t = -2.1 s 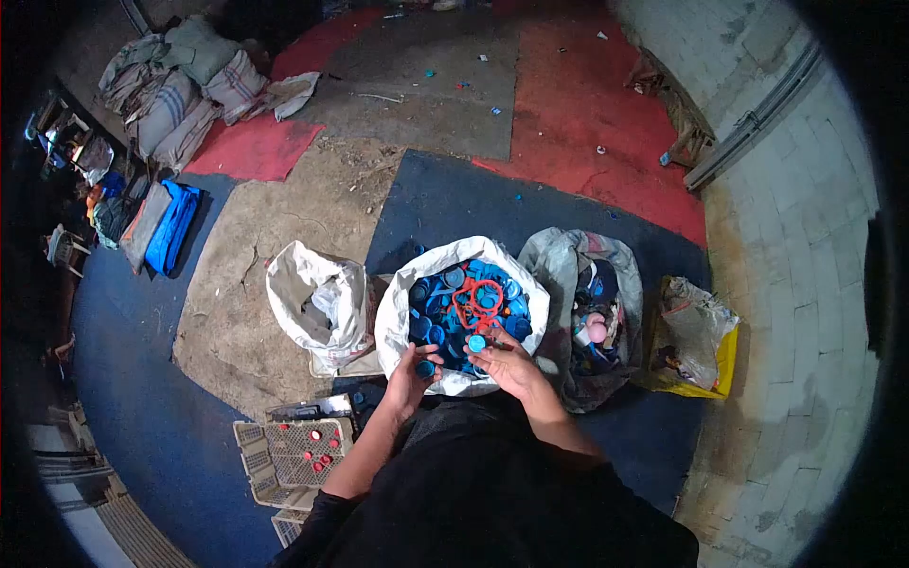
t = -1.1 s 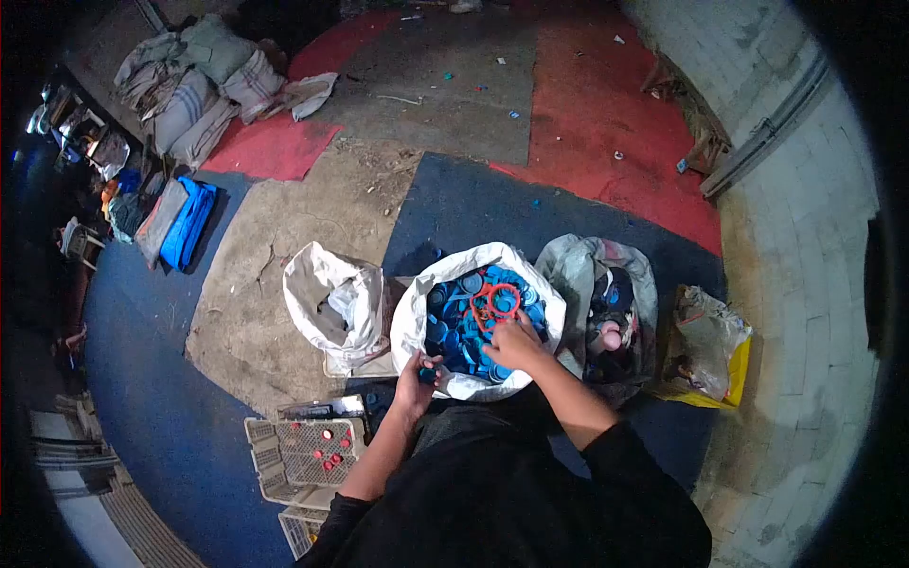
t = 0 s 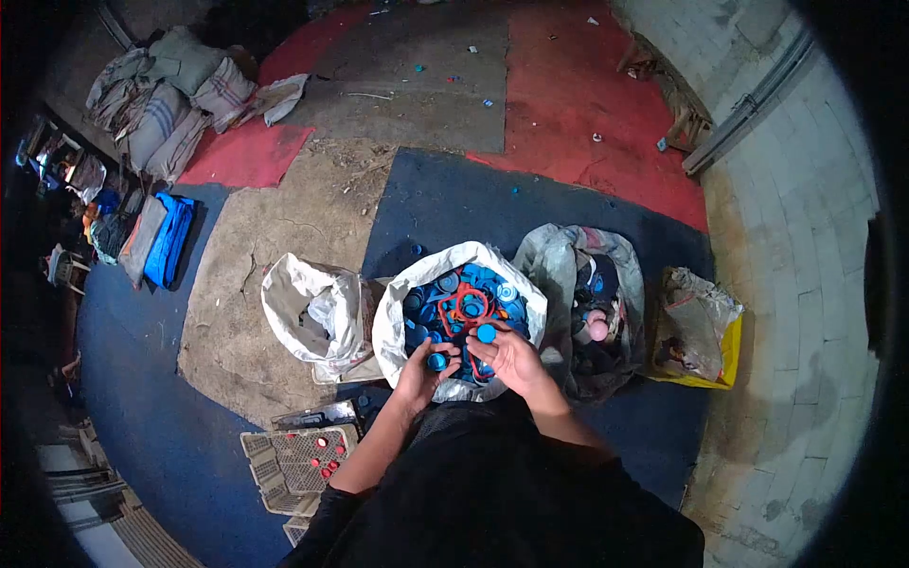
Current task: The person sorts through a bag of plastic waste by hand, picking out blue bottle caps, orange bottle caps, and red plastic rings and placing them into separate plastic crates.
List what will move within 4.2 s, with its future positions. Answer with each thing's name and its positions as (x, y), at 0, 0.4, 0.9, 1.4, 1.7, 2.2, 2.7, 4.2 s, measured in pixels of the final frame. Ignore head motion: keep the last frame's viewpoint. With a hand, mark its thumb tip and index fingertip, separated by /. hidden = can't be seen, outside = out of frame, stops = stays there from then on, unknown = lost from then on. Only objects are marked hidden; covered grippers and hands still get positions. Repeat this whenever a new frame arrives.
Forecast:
handful of blue bottle caps: (436, 362) (441, 366) (404, 375) (408, 375) (409, 378) (400, 386) (412, 379) (408, 370)
small light blue bottle cap: (486, 334) (445, 360) hidden hidden hidden hidden hidden hidden
tangle of red plastic rings: (466, 308) (466, 308) (457, 315) (464, 347) stops
left hand: (427, 338)/(451, 348) (433, 339)/(458, 349) (391, 348)/(404, 366) (393, 349)/(406, 368) (395, 352)/(407, 372) (385, 362)/(399, 380) (402, 353)/(412, 372) (398, 343)/(407, 361)
right hand: (499, 332)/(484, 323) (451, 364)/(441, 345) (465, 322)/(471, 308) (464, 312)/(463, 307) (485, 290)/(482, 277) (487, 309)/(487, 296) (504, 331)/(506, 330) (477, 364)/(488, 357)

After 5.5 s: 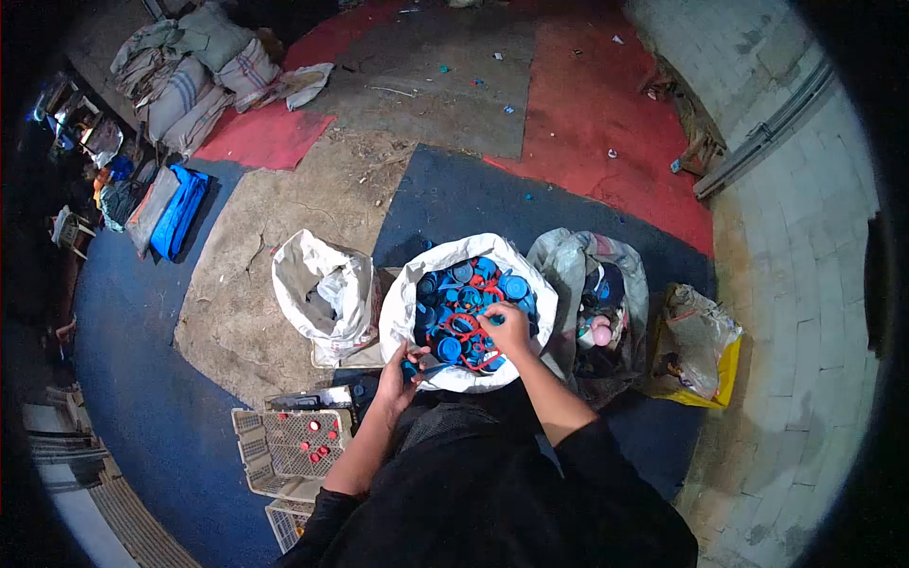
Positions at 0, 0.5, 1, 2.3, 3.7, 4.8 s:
handful of blue bottle caps: (411, 369) (422, 370) (451, 355) (405, 357) (440, 354) (414, 362)
small light blue bottle cap: (496, 319) (492, 331) (486, 339) hidden hidden hidden
left hand: (401, 341)/(410, 360) (414, 340)/(425, 359) (442, 325)/(462, 339) (397, 331)/(410, 343) (434, 326)/(450, 337) (411, 335)/(415, 350)
right hand: (481, 319)/(489, 317) (498, 341)/(495, 331) (487, 353)/(493, 345) (451, 303)/(447, 294) (512, 332)/(503, 319) (483, 355)/(486, 340)

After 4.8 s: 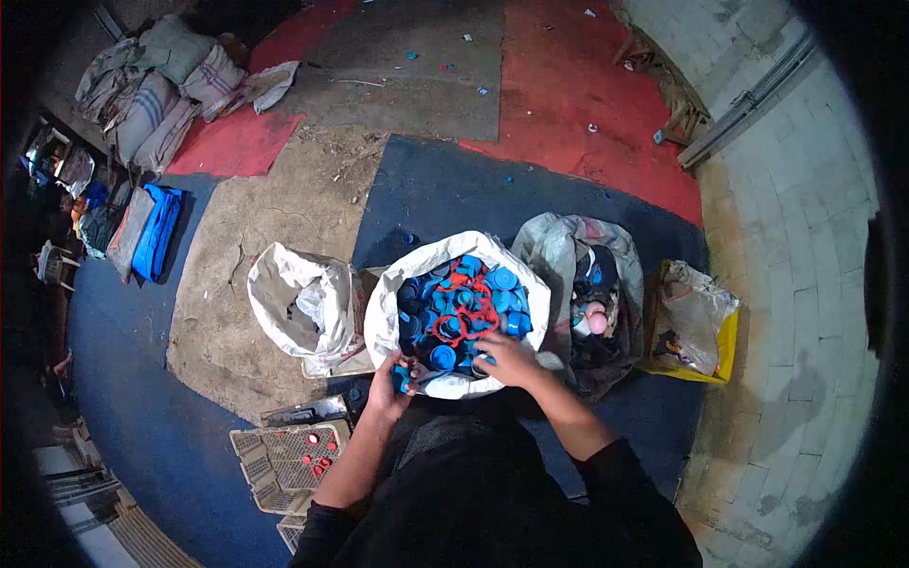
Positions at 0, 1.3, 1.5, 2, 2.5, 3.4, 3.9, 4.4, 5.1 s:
handful of blue bottle caps: (402, 378) (396, 361) (394, 363) (402, 362) (422, 361) (434, 348) (396, 356) (391, 355) (398, 372)
blue plastic cap: hidden hidden hidden (475, 332) (478, 329) (441, 342) hidden hidden hidden
tangle of red plastic rings: (466, 321) hidden hidden hidden hidden hidden (471, 351) stops
left hand: (396, 350)/(402, 365) (389, 333)/(396, 349) (388, 336)/(395, 351) (391, 334)/(404, 347) (412, 329)/(426, 343) (430, 322)/(450, 326) (385, 327)/(394, 343) (379, 326)/(390, 344) (384, 349)/(397, 359)
right hand: (475, 362)/(476, 346) (442, 311)/(443, 307) (455, 322)/(457, 320) (474, 321)/(472, 323) (482, 325)/(480, 325) (443, 362)/(440, 354) (462, 338)/(470, 319) (471, 278)/(471, 266) (473, 326)/(472, 292)

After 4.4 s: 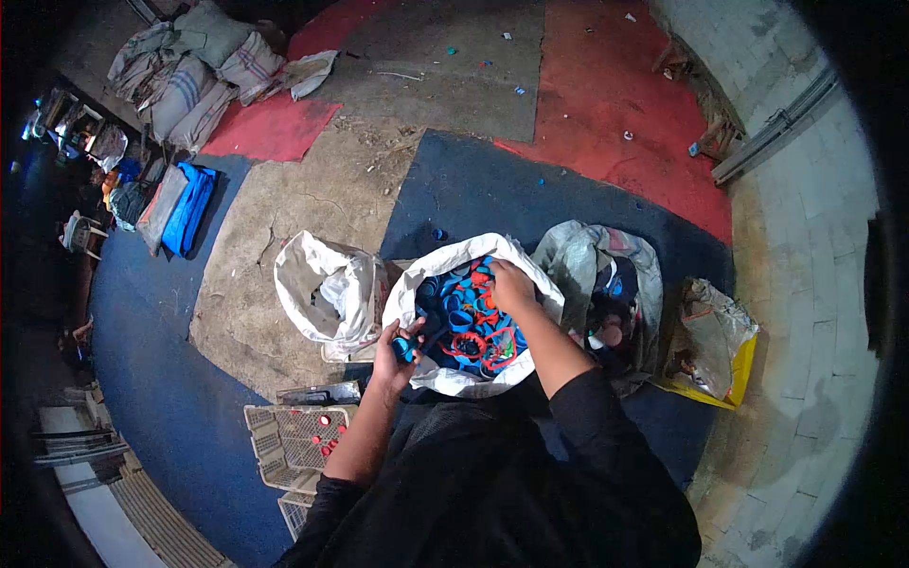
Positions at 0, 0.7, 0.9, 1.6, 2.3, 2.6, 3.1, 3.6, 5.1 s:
handful of blue bottle caps: (403, 348) (407, 365) (408, 367) (405, 370) (407, 373) (408, 371) (413, 370) (426, 359) (389, 384)
tangle of red plastic rings: (481, 346) (481, 346) (481, 346) (476, 330) (473, 319) stops
left hand: (395, 320)/(403, 337) (397, 342)/(408, 352) (399, 343)/(409, 355) (397, 346)/(408, 361) (399, 347)/(409, 361) (401, 347)/(410, 362) (403, 345)/(416, 355) (414, 336)/(431, 336) (378, 365)/(396, 361)
right hand: (489, 280)/(490, 268) (486, 327)/(489, 294) (487, 330)/(490, 299) (507, 322)/(496, 318) (477, 369)/(468, 360) (484, 366)/(481, 360) (489, 343)/(487, 333) (487, 340)/(485, 324) (465, 366)/(471, 359)

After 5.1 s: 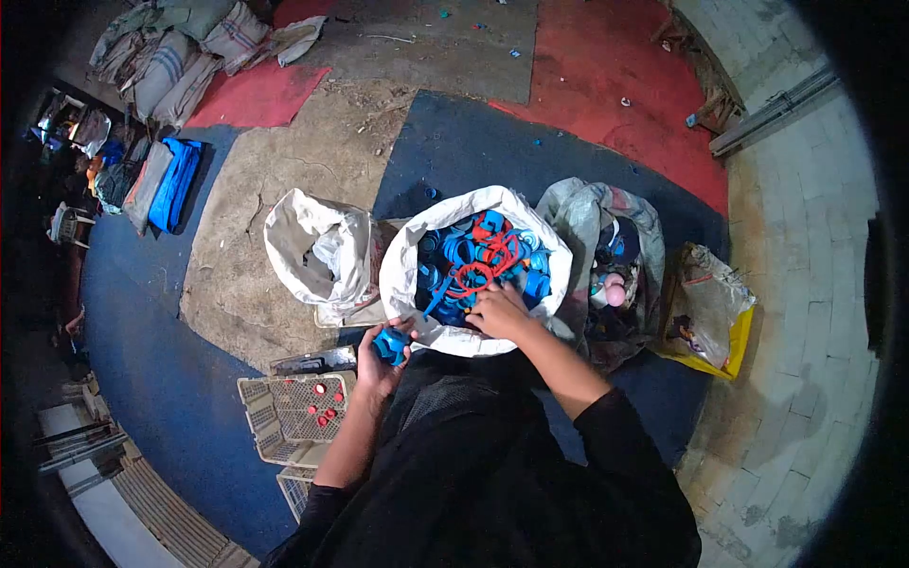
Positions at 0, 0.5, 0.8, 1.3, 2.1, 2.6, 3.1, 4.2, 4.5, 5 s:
handful of blue bottle caps: (391, 345) (395, 356) (398, 356) (400, 353) (422, 333) (427, 330) (444, 312) (395, 462) (407, 549) outside
large round blue cap: hidden hidden hidden (472, 311) (485, 309) (497, 298) (450, 304) hidden hidden hidden
left hand: (378, 324)/(398, 320) (385, 336)/(402, 338) (389, 336)/(405, 337) (388, 332)/(407, 332) (413, 308)/(437, 308) (420, 304)/(444, 305) (436, 287)/(458, 288) (383, 470)/(372, 456) (404, 557)/(395, 552) outside
right hand: (470, 324)/(475, 316) (465, 324)/(463, 309) (466, 319)/(465, 307) (464, 317)/(471, 306) (478, 319)/(483, 307) (500, 300)/(506, 306) (459, 311)/(455, 289) (384, 467)/(376, 450) (403, 555)/(389, 546) outside

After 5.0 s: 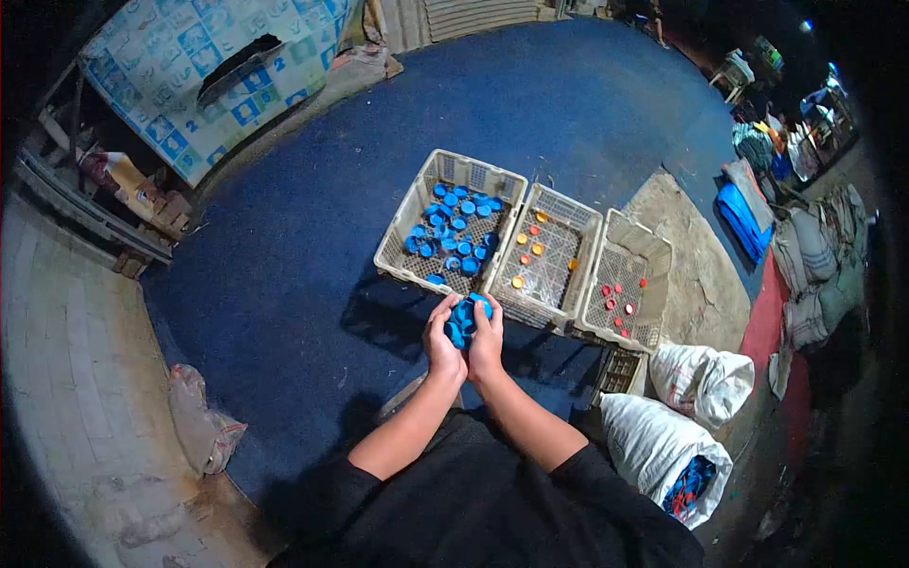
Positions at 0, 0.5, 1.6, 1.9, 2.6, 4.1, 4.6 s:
handful of blue bottle caps: (466, 321) (444, 237) hidden hidden hidden hidden hidden
left hand: (445, 311)/(454, 294) (430, 232)/(435, 225) (370, 209)/(387, 218) (336, 312)/(332, 319) (512, 345)/(508, 349) (684, 470)/(687, 472) (681, 470)/(684, 473)
right hand: (481, 301)/(480, 295) (446, 224)/(455, 220) (487, 253)/(485, 255) (482, 416)/(489, 421) (539, 491)/(539, 490) (694, 506)/(697, 506) (673, 501)/(678, 502)

